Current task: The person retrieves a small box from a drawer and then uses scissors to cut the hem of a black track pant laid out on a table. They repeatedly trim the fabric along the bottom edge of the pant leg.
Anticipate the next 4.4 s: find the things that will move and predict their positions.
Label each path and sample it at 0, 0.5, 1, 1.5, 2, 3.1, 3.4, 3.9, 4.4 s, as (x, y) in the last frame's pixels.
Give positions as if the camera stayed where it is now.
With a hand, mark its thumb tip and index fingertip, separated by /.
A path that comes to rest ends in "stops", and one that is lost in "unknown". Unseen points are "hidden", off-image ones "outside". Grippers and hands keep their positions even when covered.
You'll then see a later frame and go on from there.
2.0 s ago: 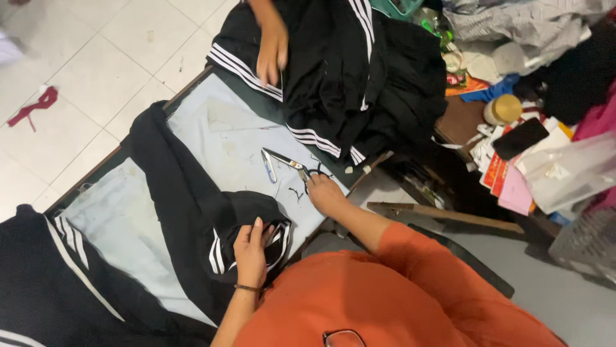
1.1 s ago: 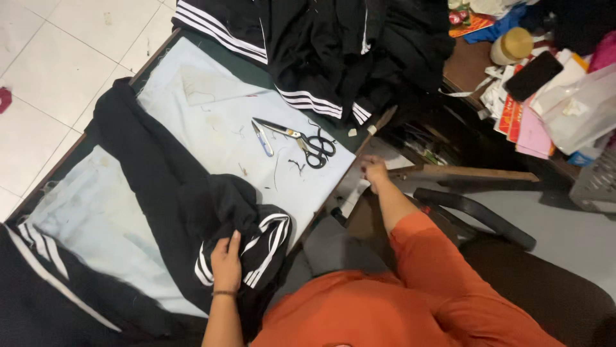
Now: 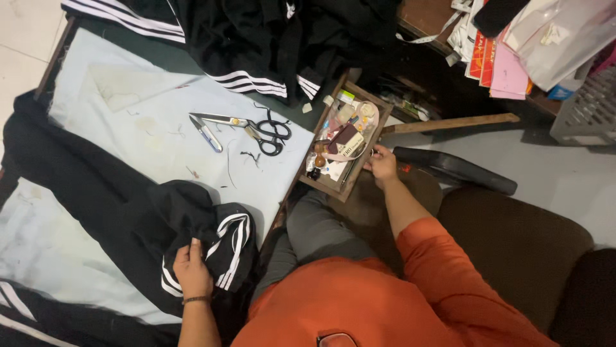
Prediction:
wooden drawer: (345, 140) (345, 137) (345, 137) (345, 137) (356, 140) stops
clear bag with red and blue packets: hidden hidden hidden hidden (340, 123) (342, 129) (356, 123) (365, 113) (365, 113)
right hand: (367, 157)/(373, 145) (356, 147)/(354, 149) (328, 168)/(308, 160) (353, 158)/(371, 145) (376, 174)/(388, 153) (322, 139)/(324, 129) (323, 130)/(326, 128) (315, 168)/(308, 166) (308, 165)/(309, 169)

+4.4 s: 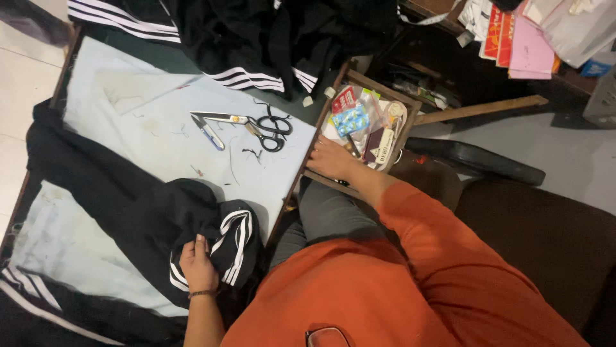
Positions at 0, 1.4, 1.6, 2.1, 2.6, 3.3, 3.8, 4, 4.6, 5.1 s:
wooden drawer: (362, 132) (362, 132) (362, 132) (359, 134) (362, 134) (361, 138) (369, 142) (370, 142) (369, 134) (369, 134)
clear bag with red and blue packets: (349, 114) (349, 114) (349, 114) (349, 114) (349, 114) (349, 114) (349, 114) (349, 114) (377, 102) (373, 109)
right hand: (311, 161)/(313, 166) (323, 131)/(320, 143) (316, 149)/(319, 141) (386, 150)/(398, 140) (420, 104)/(408, 110) (406, 109)/(410, 108) (419, 116)/(435, 111) (420, 119)/(433, 114) (324, 125)/(328, 102) (321, 136)/(331, 125)

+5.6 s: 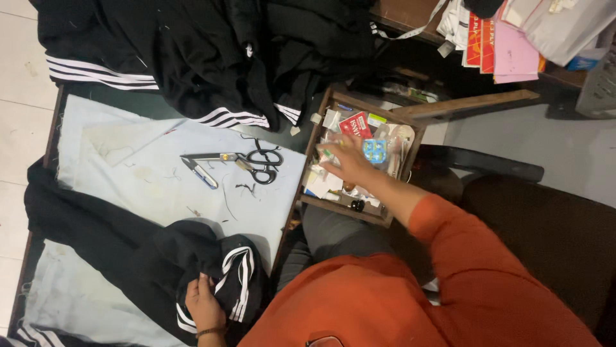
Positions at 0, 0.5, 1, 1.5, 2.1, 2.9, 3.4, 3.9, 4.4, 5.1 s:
wooden drawer: (360, 156) (360, 156) (360, 156) (360, 156) (360, 156) (360, 156) (360, 156) (360, 156) (353, 152) (309, 165)
small colourful pencil box: (329, 154) (331, 164) (371, 167) (226, 219) (166, 264) (174, 271) (359, 165) (326, 149) hidden hidden
blue marking pencil: hidden hidden hidden hidden hidden (207, 186) (177, 182) (177, 182) (177, 182) hidden
left hand: (202, 275)/(211, 284) (202, 273)/(212, 284) (233, 275)/(232, 271) (226, 227)/(218, 215) (167, 268)/(160, 259) (176, 277)/(168, 268) (248, 263)/(245, 249) (244, 273)/(247, 262) (229, 284)/(232, 273) (198, 309)/(203, 299)
right hand: (322, 165)/(318, 148) (334, 177)/(335, 151) (390, 190)/(397, 166) (282, 207)/(282, 180) (212, 227)/(204, 216) (224, 181)/(232, 158) (374, 172)/(379, 161) (346, 150)/(362, 129) (369, 151)/(388, 162) (299, 132)/(285, 146)

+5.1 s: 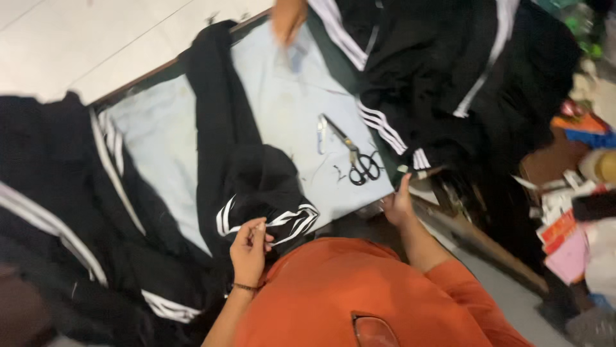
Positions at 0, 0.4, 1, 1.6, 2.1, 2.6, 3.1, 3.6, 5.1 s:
large black-handled tailor scissors: (352, 148) (352, 148) (351, 145) (333, 151) (330, 163) (330, 163) (348, 151) (350, 166) (300, 189)
black track pants with white stripes: (241, 169) (240, 180) (239, 167) (227, 173) (231, 168) (223, 175) (226, 172) stops
left hand: (261, 226)/(267, 222) (218, 240)/(212, 240) (219, 165)/(221, 165) (203, 180)/(208, 185) (192, 189)/(197, 190) (198, 194)/(202, 196) (229, 198)/(226, 191) (239, 184)/(241, 183) (237, 180)/(239, 180)
right hand: (409, 175)/(381, 170) (366, 167)/(370, 161) (356, 173)/(366, 161) (327, 169)/(336, 161) (267, 158)/(267, 162) (225, 204)/(225, 202) (356, 164)/(365, 159) (354, 191)/(356, 180) (321, 215)/(334, 200)

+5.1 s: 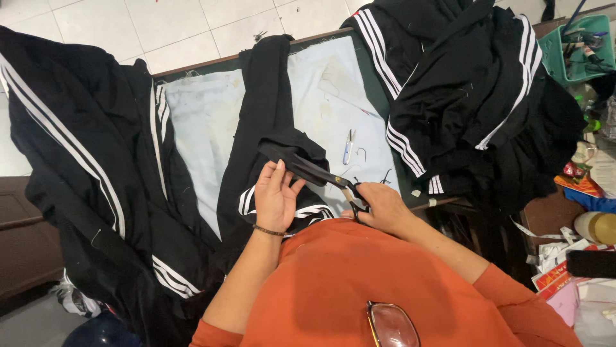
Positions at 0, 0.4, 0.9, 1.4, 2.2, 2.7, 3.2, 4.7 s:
large black-handled tailor scissors: (340, 182) (339, 179) (341, 177) (342, 176) (386, 156) (385, 164) (386, 161) (315, 118)
black track pants with white stripes: (269, 159) (268, 158) (269, 157) (269, 158) (278, 157) (272, 169) (284, 159) (272, 193)
left hand: (281, 166)/(283, 166) (280, 166)/(282, 166) (287, 166)/(288, 165) (290, 166)/(293, 163) (261, 128)/(248, 113) (253, 219)/(249, 230) (236, 98)/(237, 96) (275, 163)/(276, 161)
right hand: (347, 215)/(361, 202) (348, 209)/(360, 196) (355, 206)/(366, 197) (355, 205)/(366, 192) (377, 180)/(387, 181) (377, 184)/(390, 179) (383, 187)/(392, 182) (317, 156)/(332, 145)

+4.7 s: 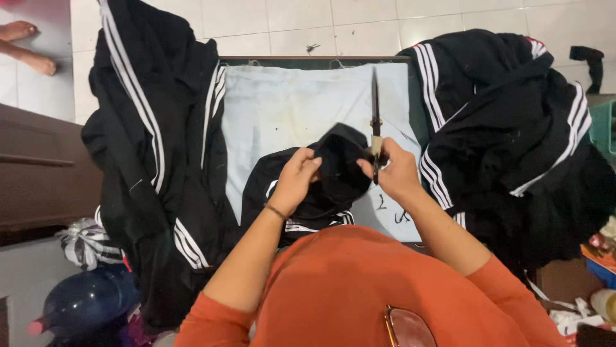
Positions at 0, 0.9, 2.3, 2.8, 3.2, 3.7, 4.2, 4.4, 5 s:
large black-handled tailor scissors: (375, 125) (401, 181) (412, 185) (402, 193) (396, 215) (379, 238) (393, 231) (410, 233) (425, 168)
black track pants with white stripes: (308, 188) (304, 179) (316, 178) (317, 175) (316, 175) (311, 180) (319, 178) (323, 177) (320, 187)
left hand: (318, 161)/(318, 160) (319, 160)/(324, 147) (364, 167)/(364, 160) (366, 174)/(363, 160) (362, 186)/(362, 174) (357, 200)/(356, 193) (368, 199)/(367, 192) (365, 194)/(366, 185) (296, 185)/(306, 191)
right hand: (361, 163)/(377, 157) (391, 210)/(414, 204) (426, 213)/(437, 210) (393, 227)/(419, 218) (384, 244)/(412, 245) (360, 265)/(384, 275) (378, 255)/(400, 266) (383, 240)/(400, 253) (393, 194)/(396, 196)

